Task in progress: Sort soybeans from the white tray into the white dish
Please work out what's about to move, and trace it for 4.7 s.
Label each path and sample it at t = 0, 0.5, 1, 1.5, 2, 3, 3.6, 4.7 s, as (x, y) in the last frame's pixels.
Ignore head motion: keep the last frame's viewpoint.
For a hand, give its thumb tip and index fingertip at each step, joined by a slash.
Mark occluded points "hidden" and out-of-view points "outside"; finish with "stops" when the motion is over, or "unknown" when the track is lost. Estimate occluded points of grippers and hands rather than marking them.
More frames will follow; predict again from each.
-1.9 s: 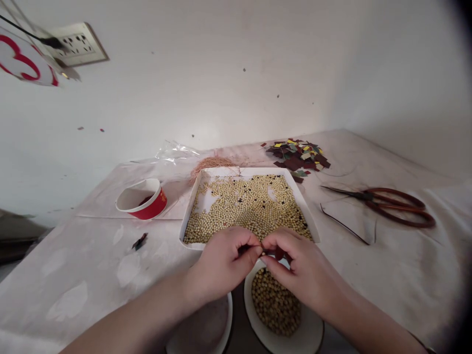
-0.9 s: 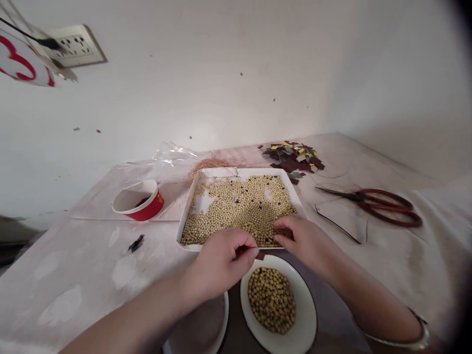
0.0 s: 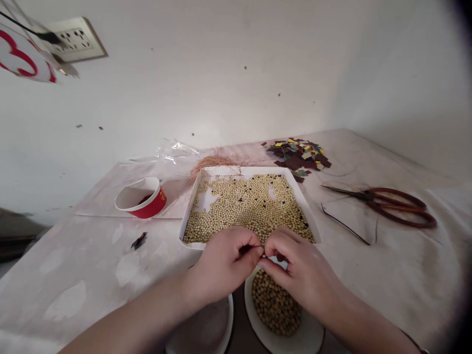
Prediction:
right hand: (266, 259)/(271, 264) (270, 260)/(272, 261) (278, 259)/(271, 264) (292, 232)/(287, 230) (287, 228)/(285, 231) (265, 258)/(266, 253) (273, 260)/(278, 268) (285, 227)/(282, 229)

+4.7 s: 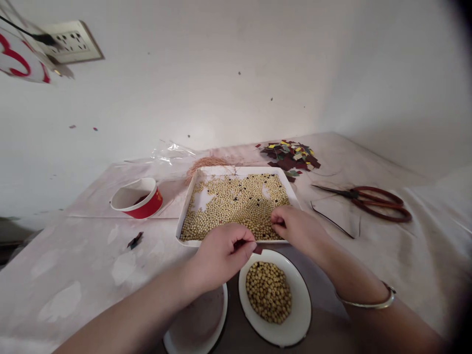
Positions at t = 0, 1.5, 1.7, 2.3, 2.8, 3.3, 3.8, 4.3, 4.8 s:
right hand: (278, 225)/(275, 226) (267, 255)/(264, 256) (269, 254)/(263, 257) (278, 231)/(290, 247) (279, 227)/(272, 223) (274, 228)/(271, 229) (275, 229)/(270, 230) (276, 223)/(276, 226) (263, 250)/(265, 253)

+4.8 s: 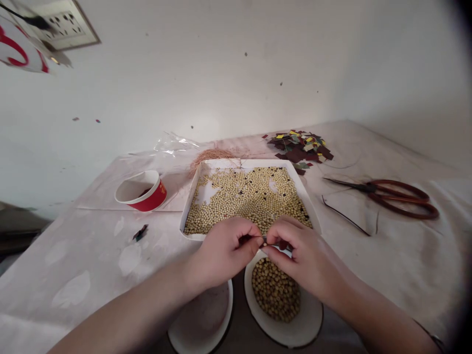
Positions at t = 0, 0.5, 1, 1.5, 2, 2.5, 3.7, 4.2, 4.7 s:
left hand: (259, 240)/(258, 247) (260, 242)/(261, 249) (261, 243)/(261, 250) (262, 242)/(264, 251) (262, 242)/(262, 251) (262, 243)/(262, 252) (259, 243)/(260, 252) (264, 252)/(264, 258) (258, 248)/(262, 254)
right hand: (269, 246)/(272, 249) (270, 251)/(272, 253) (267, 251)/(273, 253) (285, 223)/(285, 225) (284, 225)/(278, 225) (283, 225)/(281, 231) (267, 248)/(269, 250) (274, 256)/(276, 262) (290, 221)/(285, 221)

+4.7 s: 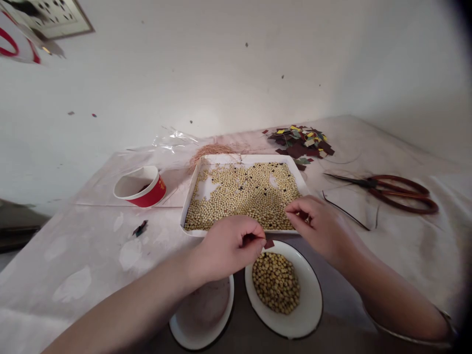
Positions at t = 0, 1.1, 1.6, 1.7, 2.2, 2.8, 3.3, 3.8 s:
right hand: (290, 216)/(285, 216) (280, 219)/(279, 219) (282, 220)/(280, 224) (281, 220)/(279, 222) (282, 220)/(281, 225) (280, 221)/(278, 225) (276, 222)/(274, 227) (280, 232)/(276, 233)

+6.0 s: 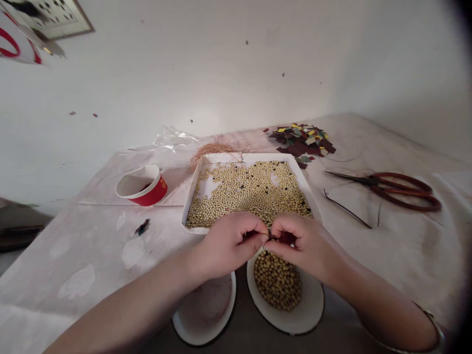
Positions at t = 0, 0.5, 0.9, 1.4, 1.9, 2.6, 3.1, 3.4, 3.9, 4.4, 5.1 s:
small dark red scrap: (270, 237) (268, 237) (270, 239) (268, 240) (204, 217) (168, 287) (169, 282) (169, 284) (166, 227) (245, 201) (246, 203)
left hand: (264, 238)/(267, 244) (261, 237)/(265, 242) (261, 238)/(265, 242) (261, 236)/(261, 244) (199, 214)/(197, 226) (158, 294)/(163, 293) (161, 290)/(163, 290) (161, 293)/(164, 292) (158, 231)/(161, 236) (243, 199)/(241, 204) (246, 202)/(245, 210)
right hand: (268, 241)/(278, 245) (272, 241)/(275, 245) (285, 238)/(287, 244) (280, 206)/(279, 206) (312, 183)/(307, 179) (317, 193)/(309, 190) (314, 196)/(308, 192) (314, 197)/(308, 192) (295, 181)/(288, 180) (263, 200)/(258, 201) (252, 206)/(255, 208)

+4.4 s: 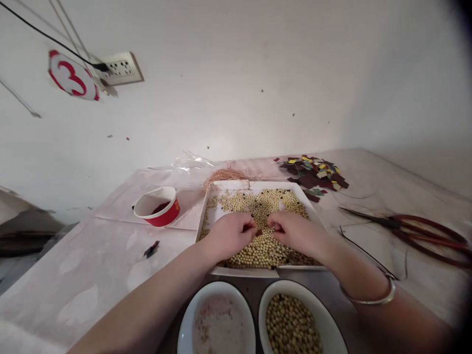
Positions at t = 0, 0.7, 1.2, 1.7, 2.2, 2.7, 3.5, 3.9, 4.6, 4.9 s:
right hand: (276, 232)/(272, 233) (266, 238)/(269, 241) (264, 234)/(271, 238) (263, 233)/(272, 237) (264, 233)/(272, 237) (264, 232)/(271, 236) stops

